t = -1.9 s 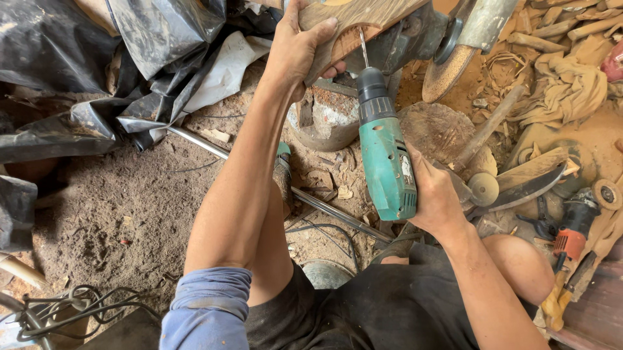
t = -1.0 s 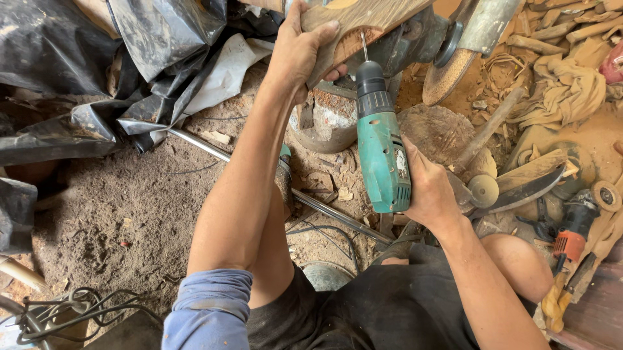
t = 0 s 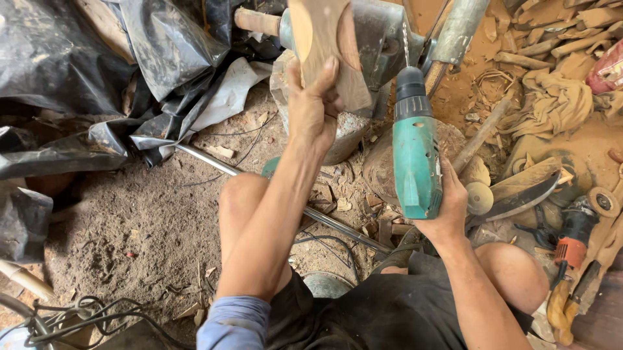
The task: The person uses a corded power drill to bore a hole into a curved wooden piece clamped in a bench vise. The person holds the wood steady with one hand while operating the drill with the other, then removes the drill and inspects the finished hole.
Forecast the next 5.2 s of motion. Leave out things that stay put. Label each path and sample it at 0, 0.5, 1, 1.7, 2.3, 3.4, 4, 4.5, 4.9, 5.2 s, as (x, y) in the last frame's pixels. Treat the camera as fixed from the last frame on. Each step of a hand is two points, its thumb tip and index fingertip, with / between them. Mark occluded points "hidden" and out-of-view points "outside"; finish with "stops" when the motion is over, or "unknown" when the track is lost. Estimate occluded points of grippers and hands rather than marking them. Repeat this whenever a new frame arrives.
teal corded power drill: (416, 150) (448, 132) (509, 126) (415, 164) (394, 179) (397, 180) (394, 180) (393, 181) (384, 202) (386, 201)
curved carved wooden piece: (321, 34) (328, 68) (333, 169) (281, 105) (313, 60) (323, 78) (324, 77) (295, 91) (314, 70) (324, 64)
left hand: (329, 66)/(310, 53) (355, 143)/(354, 126) (356, 206)/(352, 168) (331, 88)/(302, 58) (347, 62)/(329, 25) (343, 69)/(321, 47) (342, 105)/(322, 47) (323, 96)/(317, 46) (318, 79)/(324, 24) (326, 82)/(329, 21)
right hand: (405, 187)/(428, 156) (409, 175)/(423, 144) (459, 164)/(479, 126) (400, 200)/(409, 180) (391, 206)/(416, 165) (393, 213)/(415, 168) (396, 216)/(413, 173) (392, 216)/(408, 173) (403, 205)/(408, 181) (402, 202)/(411, 181)

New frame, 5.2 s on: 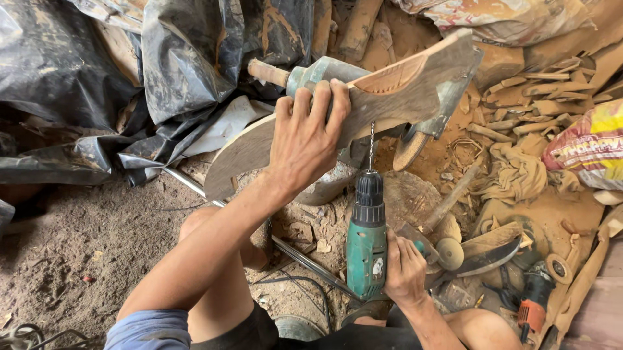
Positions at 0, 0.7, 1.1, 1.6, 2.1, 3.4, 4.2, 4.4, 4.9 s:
teal corded power drill: (368, 246) (366, 234) (369, 234) (371, 234) (373, 235) (371, 229) (372, 242) (371, 238) (369, 236)
curved carved wooden piece: (326, 115) (307, 129) (309, 128) (307, 129) (308, 130) (305, 125) (304, 133) stops
left hand: (325, 130)/(336, 81) (327, 143)/(328, 98) (322, 141)/(327, 96) (322, 139)/(328, 97) (323, 138)/(328, 95) (323, 127)/(330, 90) (319, 141)/(326, 98) stops
right hand: (383, 248)/(393, 230) (379, 254)/(388, 219) (375, 253)/(389, 218) (374, 261)/(390, 218) (372, 256)/(388, 219) (388, 249)/(392, 217) (383, 253)/(394, 225) (377, 255)/(391, 222) (377, 250)/(388, 219)

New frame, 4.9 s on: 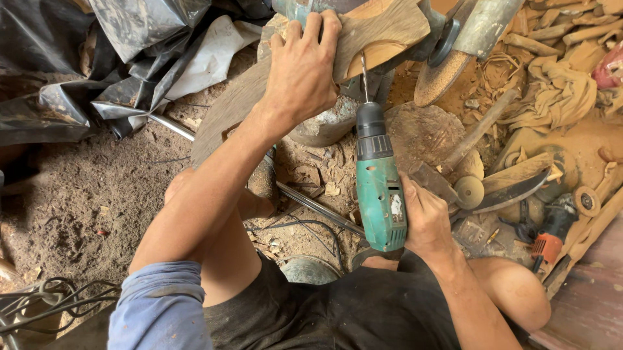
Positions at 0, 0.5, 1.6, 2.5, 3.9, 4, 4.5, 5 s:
teal corded power drill: (380, 187) (379, 183) (375, 170) (385, 183) (386, 177) (387, 177) (386, 173) (381, 164)
right hand: (389, 201)/(402, 168) (385, 201)/(400, 165) (392, 194)/(399, 155) (390, 206)/(409, 166) (398, 200)/(409, 158) (398, 198)/(408, 157) (398, 196)/(408, 154) (401, 186)/(406, 147)

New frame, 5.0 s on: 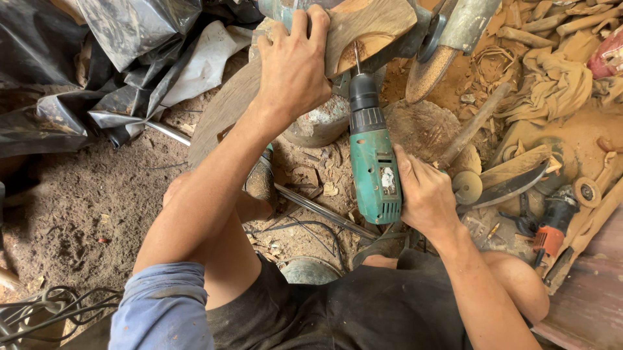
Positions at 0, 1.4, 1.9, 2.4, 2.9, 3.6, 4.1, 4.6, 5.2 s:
teal corded power drill: (375, 160) (383, 176) (385, 174) (383, 173) (380, 170) (377, 161) (393, 186) (380, 173) (379, 171)
left hand: (314, 71)/(313, 9) (310, 69)/(314, 7) (309, 71)/(313, 8) (308, 72)/(313, 8) (309, 74)/(313, 7) (311, 75)/(312, 10) (300, 64)/(299, 3) (299, 71)/(301, 9) (300, 71)/(303, 8)
right hand: (396, 182)/(398, 142) (394, 193)/(405, 155) (402, 192)/(408, 150) (402, 187)/(405, 151) (400, 188)/(404, 150) (406, 178)/(404, 140) (401, 201)/(418, 165) (387, 196)/(403, 153) (388, 190)/(400, 149)

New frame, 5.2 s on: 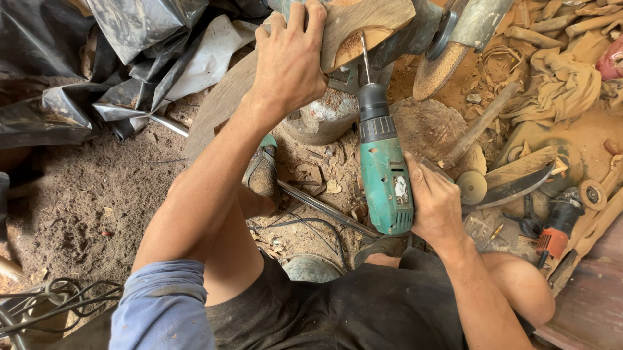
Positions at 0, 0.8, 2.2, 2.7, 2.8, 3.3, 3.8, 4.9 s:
teal corded power drill: (385, 170) (384, 166) (385, 179) (385, 175) (384, 175) (384, 173) (383, 169) (385, 193)
right hand: (393, 190)/(407, 149) (402, 183)/(407, 145) (400, 193)/(411, 158) (399, 195)/(410, 156) (402, 192)/(409, 154) (399, 192)/(407, 153) (395, 191)/(406, 149) (401, 204)/(411, 171)

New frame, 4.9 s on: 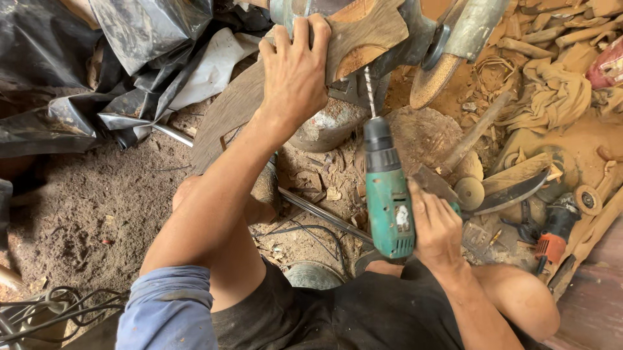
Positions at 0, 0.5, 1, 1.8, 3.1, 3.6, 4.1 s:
teal corded power drill: (388, 198) (390, 179) (391, 177) (391, 174) (382, 181) (426, 184) (388, 166)
curved carved wooden piece: (291, 70) (293, 64) (293, 64) (293, 65) (296, 64) (324, 54) (315, 60)
left hand: (310, 75)/(315, 16) (310, 78)/(317, 19) (311, 81)/(319, 18) (311, 79)/(321, 22) (314, 79)/(318, 21) (330, 83)/(321, 27) (336, 68)/(327, 14)
right hand: (404, 209)/(413, 176) (398, 199)/(415, 160) (395, 199)/(413, 159) (396, 198)/(412, 156) (398, 201)/(407, 167) (424, 204)/(424, 185) (388, 193)/(415, 153)

